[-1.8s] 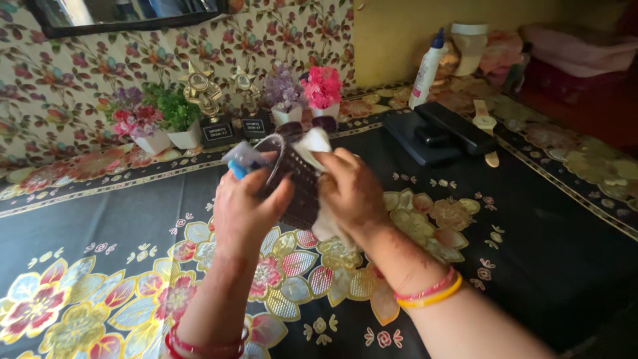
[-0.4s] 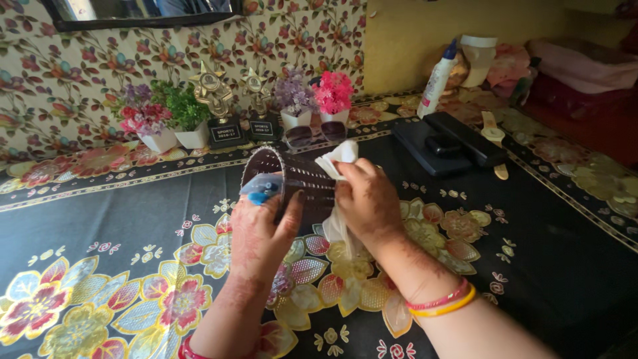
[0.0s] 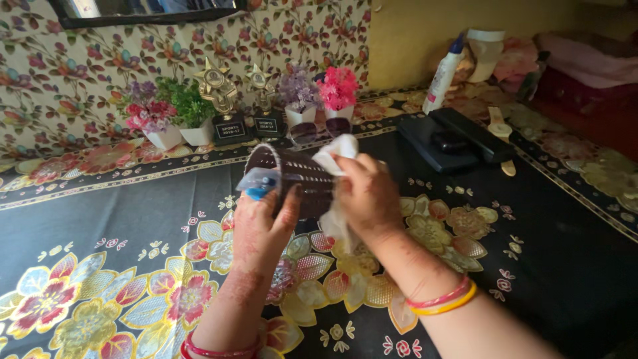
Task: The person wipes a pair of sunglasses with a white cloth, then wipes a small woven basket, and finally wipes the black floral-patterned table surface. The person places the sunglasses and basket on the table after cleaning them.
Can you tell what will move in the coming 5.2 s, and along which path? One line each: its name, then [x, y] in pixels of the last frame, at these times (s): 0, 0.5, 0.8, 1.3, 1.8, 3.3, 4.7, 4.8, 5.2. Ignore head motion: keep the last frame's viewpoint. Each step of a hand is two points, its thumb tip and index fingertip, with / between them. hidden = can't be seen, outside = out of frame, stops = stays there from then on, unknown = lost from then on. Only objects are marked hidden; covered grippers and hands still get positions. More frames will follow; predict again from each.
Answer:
dark woven plastic basket: [291, 184] [293, 183] [270, 172] [271, 171] [265, 170] [294, 183] [288, 185] [289, 183] [287, 178]
white cloth: [337, 179] [339, 181] [303, 163] [304, 155] [296, 157] [338, 193] [315, 167] [313, 163] [326, 179]
left hand: [297, 195]/[289, 193] [295, 192]/[285, 188] [294, 192]/[287, 190] [302, 196]/[291, 192] [298, 195]/[288, 187] [325, 210]/[296, 171] [289, 183]/[265, 155] [288, 183]/[262, 163] [296, 193]/[285, 169]
right hand: [343, 176]/[334, 152] [343, 175]/[333, 146] [312, 208]/[295, 172] [322, 201]/[302, 163] [319, 201]/[296, 164] [345, 183]/[336, 166] [335, 187]/[313, 157] [334, 187]/[310, 157] [337, 178]/[328, 148]

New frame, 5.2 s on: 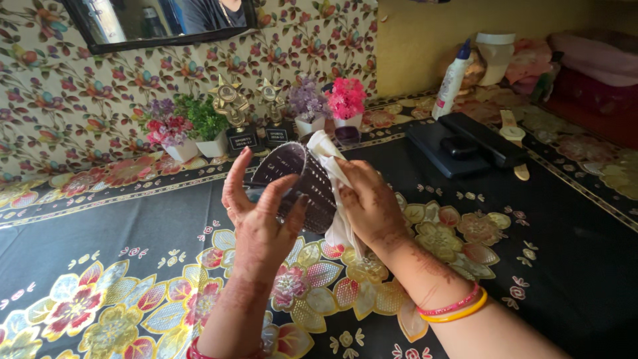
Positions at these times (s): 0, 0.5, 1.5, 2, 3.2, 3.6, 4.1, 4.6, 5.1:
dark woven plastic basket: [297, 187] [274, 184] [280, 188] [276, 190] [304, 192] [300, 195] [292, 192] [290, 192] [308, 189]
white cloth: [335, 187] [299, 173] [299, 162] [298, 170] [340, 201] [329, 190] [317, 177] [321, 190] [343, 189]
left hand: [305, 201]/[294, 179] [298, 202]/[283, 192] [294, 199]/[279, 179] [300, 204]/[285, 182] [304, 201]/[285, 202] [302, 197]/[283, 204] [294, 194]/[280, 200] [285, 195]/[278, 180] [298, 204]/[309, 174]
right hand: [346, 186]/[336, 157] [317, 210]/[302, 171] [328, 208]/[304, 164] [330, 202]/[310, 164] [346, 191]/[328, 171] [337, 189]/[321, 165] [329, 180]/[325, 162] [337, 189]/[323, 162] [353, 189]/[336, 166]

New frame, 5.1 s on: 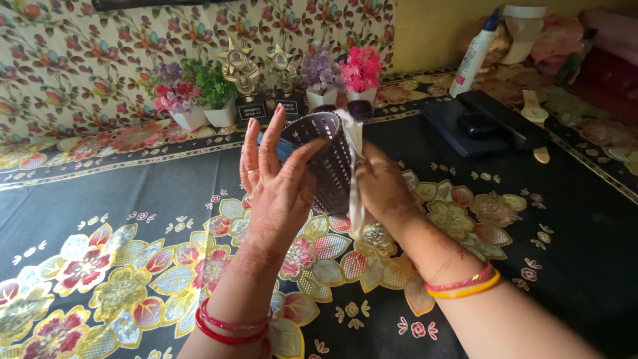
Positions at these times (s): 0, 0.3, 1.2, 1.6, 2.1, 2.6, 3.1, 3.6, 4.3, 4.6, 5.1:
dark woven plastic basket: [319, 162] [301, 159] [318, 164] [328, 166] [320, 169] [320, 174] [317, 176] [311, 176] [313, 189] [304, 177] [315, 182]
white cloth: [354, 165] [329, 134] [353, 155] [365, 137] [352, 144] [350, 155] [349, 199] [345, 180] [356, 219] [348, 177] [361, 215]
left hand: [307, 178]/[320, 147] [318, 166]/[299, 170] [320, 177]/[321, 158] [324, 181]/[345, 165] [337, 176]/[320, 170] [337, 182]/[315, 178] [325, 180]/[310, 173] [331, 180]/[323, 166] [324, 179]/[296, 152] [306, 161]/[240, 120] [275, 155]/[284, 132]
right hand: [364, 165]/[348, 141] [350, 170]/[344, 136] [361, 161]/[348, 151] [376, 148]/[366, 133] [358, 154]/[350, 141] [363, 168]/[355, 144] [353, 180]/[344, 165] [360, 171]/[349, 164] [346, 181]/[331, 171] [359, 164]/[343, 142] [361, 174]/[339, 150]

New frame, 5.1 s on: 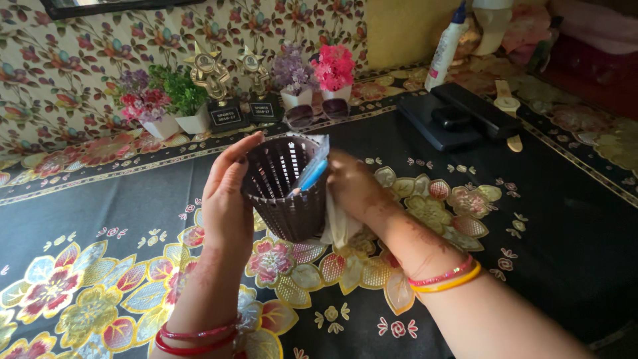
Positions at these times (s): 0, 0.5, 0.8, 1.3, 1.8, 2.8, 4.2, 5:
dark woven plastic basket: [286, 187] [286, 192] [286, 193] [288, 196] [290, 200] [295, 201] stops
white cloth: [339, 217] [342, 225] [327, 163] [348, 223] [349, 224] [332, 157] [333, 158] [356, 217]
left hand: [242, 163]/[251, 138] [235, 161]/[250, 142] [236, 160]/[252, 142] [241, 162]/[257, 144] [243, 164]/[260, 145] [246, 163]/[265, 147] [254, 163]/[274, 164] [248, 160]/[248, 173]
right hand: [336, 176]/[313, 153] [327, 187]/[308, 178] [340, 165]/[320, 151] [330, 188]/[315, 185] [334, 183]/[315, 176] [347, 163]/[330, 161] [336, 157]/[321, 155] [327, 173]/[308, 161]

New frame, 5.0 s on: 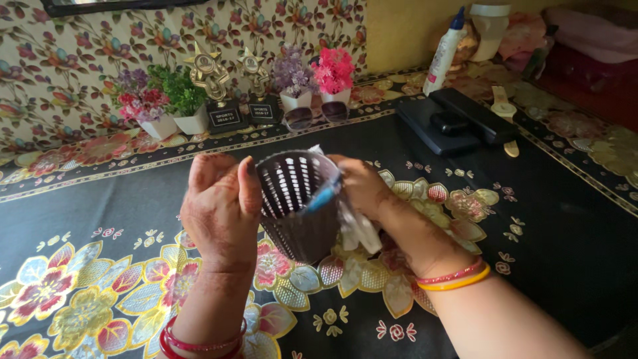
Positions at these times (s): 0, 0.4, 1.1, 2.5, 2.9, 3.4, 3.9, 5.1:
dark woven plastic basket: [296, 204] [302, 189] [264, 164] [272, 167] [270, 165] [266, 165] [269, 169] [222, 158]
white cloth: [354, 219] [339, 163] [322, 201] [323, 198] [322, 189] [316, 165] [315, 157] [315, 182]
left hand: [249, 162]/[248, 175] [272, 173]/[259, 173] [252, 161]/[249, 157] [260, 163]/[240, 137] [256, 161]/[238, 139] [253, 159]/[235, 139] [256, 162]/[240, 140] [210, 154]/[167, 147]
right hand: [326, 175]/[307, 164] [330, 164]/[323, 147] [327, 171]/[317, 161] [318, 169]/[305, 166] [315, 163]/[300, 150] [318, 161]/[310, 145] [333, 162]/[318, 157] [314, 172]/[319, 171]

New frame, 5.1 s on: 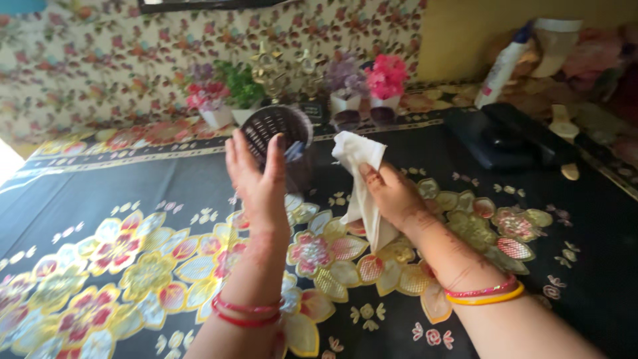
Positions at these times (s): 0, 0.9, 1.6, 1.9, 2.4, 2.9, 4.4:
dark woven plastic basket: [281, 148] [296, 148] stops
white cloth: [362, 179] [356, 197] [232, 253] [231, 244] [143, 315] [199, 237] [63, 349]
left hand: [276, 142]/[238, 132] [251, 254]/[233, 208] [101, 316]/[88, 272] [93, 317]/[87, 270] [73, 309]/[72, 272] [68, 302]/[65, 269] [64, 308]/[70, 270]
right hand: [363, 169]/[366, 170] [356, 190]/[356, 183] [212, 319]/[188, 281] [235, 262]/[205, 241] outside [148, 281]/[143, 243] outside

